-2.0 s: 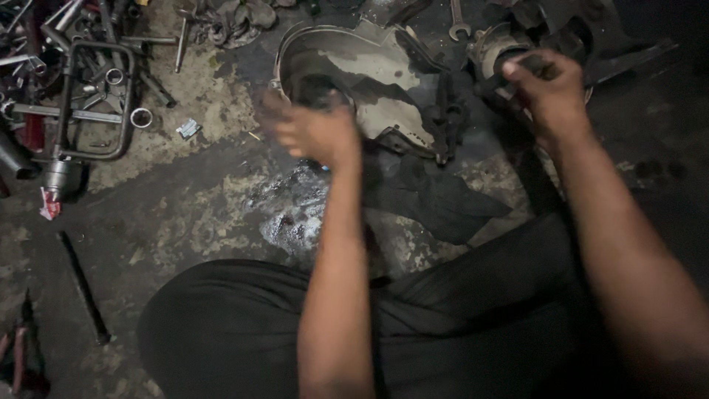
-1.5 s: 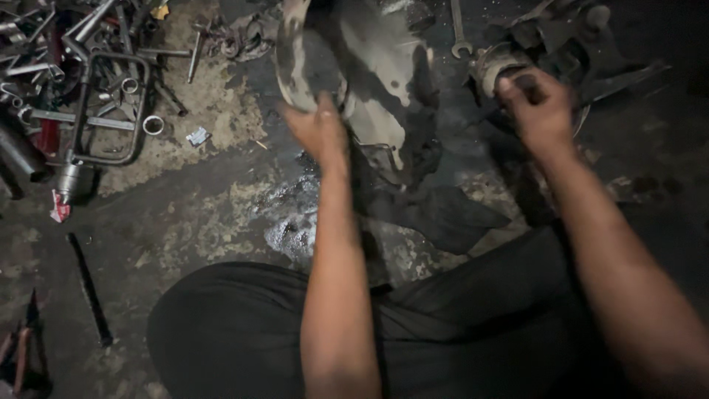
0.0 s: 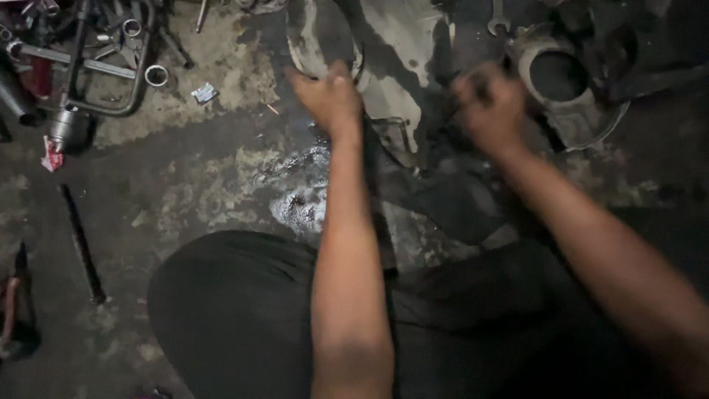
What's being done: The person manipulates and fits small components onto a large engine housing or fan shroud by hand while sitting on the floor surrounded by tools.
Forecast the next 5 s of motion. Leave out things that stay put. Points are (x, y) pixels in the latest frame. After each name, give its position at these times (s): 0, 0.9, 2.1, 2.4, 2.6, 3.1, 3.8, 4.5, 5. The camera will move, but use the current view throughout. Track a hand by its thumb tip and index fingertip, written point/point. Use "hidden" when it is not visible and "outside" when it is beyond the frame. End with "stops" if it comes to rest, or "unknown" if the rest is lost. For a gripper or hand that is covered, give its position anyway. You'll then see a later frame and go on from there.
large beige fan shroud: (371, 55) (372, 65) (353, 78) (355, 76) (353, 75) (358, 78) stops
thin dark hand tool: (470, 94) (488, 87) (488, 127) (471, 129) (469, 124) (495, 127) (489, 125) (479, 128) (480, 107)
left hand: (335, 63)/(289, 60) (331, 63)/(292, 61) (308, 105)/(316, 121) (317, 113)/(323, 123) (320, 112)/(325, 125) (319, 115)/(322, 128) (317, 112)/(310, 126) (318, 114)/(313, 128) (325, 116)/(325, 124)
right hand: (454, 83)/(468, 80) (483, 68)/(488, 72) (501, 127)/(496, 122) (478, 148)/(477, 133) (471, 139)/(473, 131) (488, 129)/(493, 121) (489, 121)/(490, 119) (481, 125)/(485, 122) (482, 118)/(489, 102)

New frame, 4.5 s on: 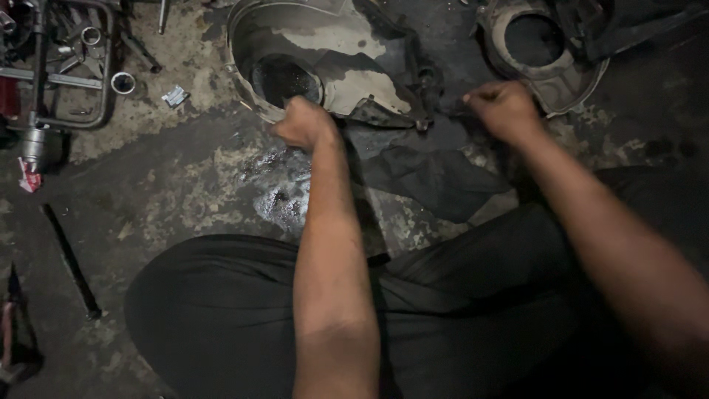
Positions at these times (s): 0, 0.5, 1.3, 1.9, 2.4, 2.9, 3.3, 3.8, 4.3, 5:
large beige fan shroud: (328, 61) (334, 63) (344, 62) (345, 61) (347, 56) (382, 88) (373, 81) stops
thin dark hand tool: (462, 104) (459, 82) (438, 106) (481, 74) (465, 70) (497, 55) (494, 55) (499, 65) (458, 83) (466, 83)
left hand: (295, 104)/(293, 119) (303, 105)/(304, 114) (318, 105)/(292, 121) (320, 102)/(260, 132) (391, 108)/(383, 98) (360, 36)/(337, 24) (414, 142)/(400, 133) (443, 124)/(401, 69) (433, 128)/(456, 95) (435, 119)/(449, 97)
right hand: (464, 101)/(468, 97) (462, 94)/(468, 76) (452, 151)/(442, 116) (481, 89)/(491, 70) (474, 74)/(485, 71) (503, 54)/(503, 47) (494, 51)/(502, 35) (499, 67)/(506, 71) (465, 87)/(471, 79) (468, 103)/(480, 90)

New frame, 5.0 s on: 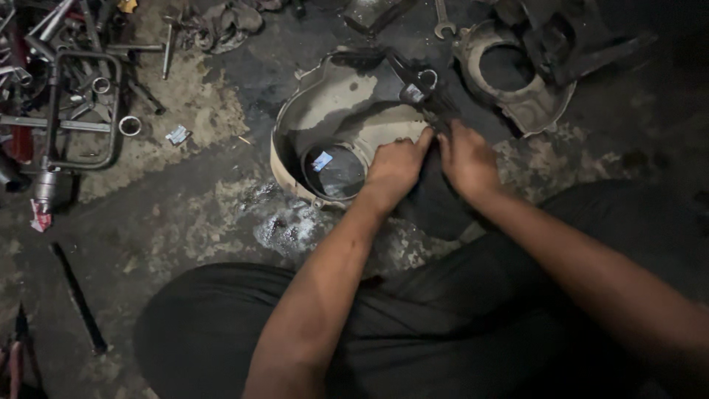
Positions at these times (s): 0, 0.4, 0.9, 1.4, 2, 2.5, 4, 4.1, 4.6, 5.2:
thin dark hand tool: (439, 120) (441, 119) (449, 131) (443, 125) (443, 125) (435, 121) (435, 123) (433, 122) (453, 97) (435, 121)
right hand: (443, 137)/(452, 125) (451, 150)/(448, 119) (456, 146)/(466, 136) (446, 140)/(463, 126) (445, 136)/(456, 124) (442, 133)/(452, 124) (444, 139)/(448, 119) (443, 139)/(444, 119) (450, 117)/(468, 88) (441, 137)/(449, 117)

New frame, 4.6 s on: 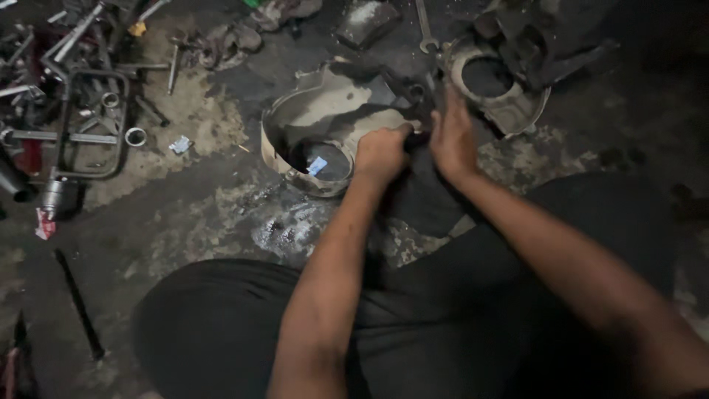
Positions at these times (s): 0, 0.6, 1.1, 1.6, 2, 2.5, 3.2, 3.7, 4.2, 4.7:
thin dark hand tool: (435, 94) (421, 119) (418, 114) (426, 126) (423, 125) (424, 119) (443, 90) (430, 116) (430, 122) (433, 124)
left hand: (404, 151)/(410, 130) (400, 153)/(407, 131) (401, 151)/(407, 129) (399, 151)/(408, 130) (398, 150)/(404, 131) (399, 152)/(405, 133) (402, 146)/(408, 132) (396, 155)/(405, 129) (394, 153)/(400, 109) (405, 150)/(389, 147)
right hand: (434, 114)/(448, 86) (427, 133)/(434, 115) (427, 143)/(424, 105) (431, 131)/(441, 114) (426, 138)/(433, 121) (423, 140)/(435, 103) (439, 103)/(453, 81) (431, 117)/(435, 110) (428, 125)/(441, 122) (430, 136)/(446, 132)

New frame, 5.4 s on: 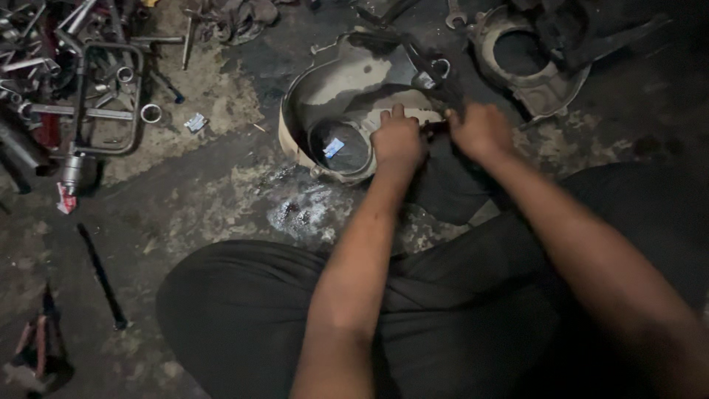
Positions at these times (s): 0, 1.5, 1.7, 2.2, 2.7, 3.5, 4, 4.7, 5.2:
thin dark hand tool: (450, 102) (437, 99) (454, 94) (514, 84) (457, 108) (457, 103) (452, 106) (452, 99) (453, 101)
right hand: (446, 113)/(462, 112) (447, 108)/(460, 90) (463, 105)/(480, 87) (505, 106)/(514, 87) (458, 120)/(475, 128) (454, 114)/(472, 124) (451, 121)/(469, 126) (451, 112)/(468, 103) (454, 113)/(469, 128)

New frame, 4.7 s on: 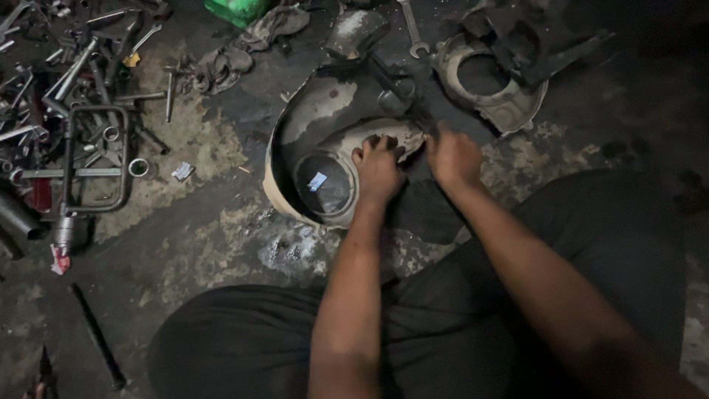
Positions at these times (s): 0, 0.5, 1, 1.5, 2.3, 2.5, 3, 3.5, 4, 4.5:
left hand: (400, 171)/(405, 150) (400, 163)/(401, 149) (398, 165)/(401, 148) (394, 167)/(400, 151) (389, 167)/(398, 151) (392, 160)/(399, 145) stops
right hand: (428, 138)/(444, 127) (432, 138)/(448, 150) (432, 138)/(450, 145) (430, 145)/(452, 147) (431, 141)/(455, 143) (435, 142)/(456, 147) (435, 144)/(456, 141) (435, 140)/(456, 131) (434, 144)/(457, 134) (429, 128)/(448, 126)

